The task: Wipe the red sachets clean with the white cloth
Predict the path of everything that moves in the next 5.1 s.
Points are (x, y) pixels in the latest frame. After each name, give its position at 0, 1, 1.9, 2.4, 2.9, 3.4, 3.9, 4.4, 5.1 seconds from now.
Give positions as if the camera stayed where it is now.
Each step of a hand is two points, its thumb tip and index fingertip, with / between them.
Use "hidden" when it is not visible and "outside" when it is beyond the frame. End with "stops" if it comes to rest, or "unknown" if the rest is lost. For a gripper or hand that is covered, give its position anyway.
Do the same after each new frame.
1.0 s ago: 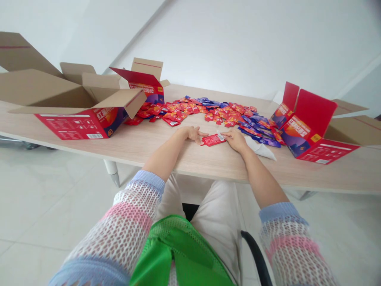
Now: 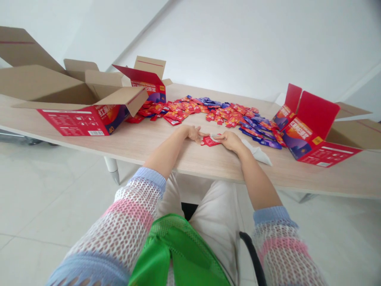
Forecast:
white cloth: (255, 152) (247, 152) (250, 148) (253, 150) (245, 146) (254, 151) (245, 146) (249, 147) (253, 148)
right hand: (219, 140)/(214, 138) (218, 135)/(218, 129) (215, 136)/(216, 135) (223, 135)/(223, 135) (212, 137)/(211, 135) (220, 133)/(221, 134) (218, 133)/(216, 131) (214, 138)/(214, 135) (221, 134)/(219, 131)

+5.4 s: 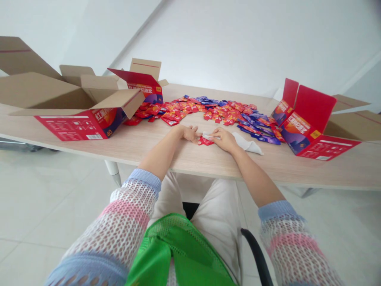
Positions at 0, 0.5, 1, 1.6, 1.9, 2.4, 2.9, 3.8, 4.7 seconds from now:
white cloth: (245, 144) (258, 150) (239, 143) (249, 147) (261, 155) (244, 145) (258, 148) (251, 145) (234, 144)
red sachet: (207, 141) (211, 139) (205, 143) (208, 140) (211, 140) (207, 140) (212, 134) (204, 125) (204, 141)
left hand: (202, 148)/(204, 136) (205, 146)/(206, 133) (201, 149)/(203, 136) (200, 149)/(205, 134) (200, 149)/(205, 134) (201, 149)/(205, 134) (198, 145)/(204, 133) (202, 127)/(198, 125) unknown
right hand: (210, 139)/(208, 135) (224, 133)/(224, 131) (206, 139)/(202, 136) (214, 135)/(214, 132) (229, 132)/(228, 132) (209, 143)/(206, 141) (221, 137)/(220, 135) (224, 127)/(225, 126) (207, 139)/(204, 132)

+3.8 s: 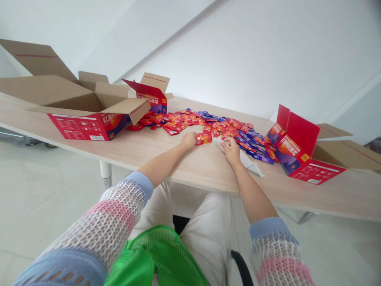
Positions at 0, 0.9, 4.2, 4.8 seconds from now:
white cloth: (245, 161) (229, 159) (242, 163) (245, 162)
red sachet: (203, 138) (201, 153) (157, 131) (157, 131)
right hand: (221, 141)/(222, 140) (204, 151)/(202, 144) (228, 143)/(230, 144) (229, 143)/(231, 144)

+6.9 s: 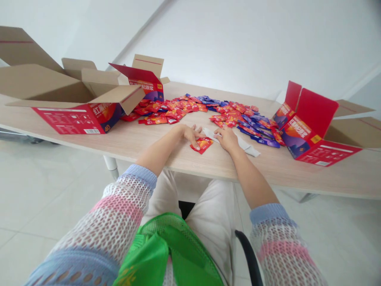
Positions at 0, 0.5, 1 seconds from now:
white cloth: (242, 145) (231, 141) (239, 141)
left hand: (198, 152)/(207, 137) (207, 150)/(207, 133) (204, 149)/(208, 131)
right hand: (215, 135)/(214, 134) (207, 137)/(206, 132) (214, 135)/(212, 132)

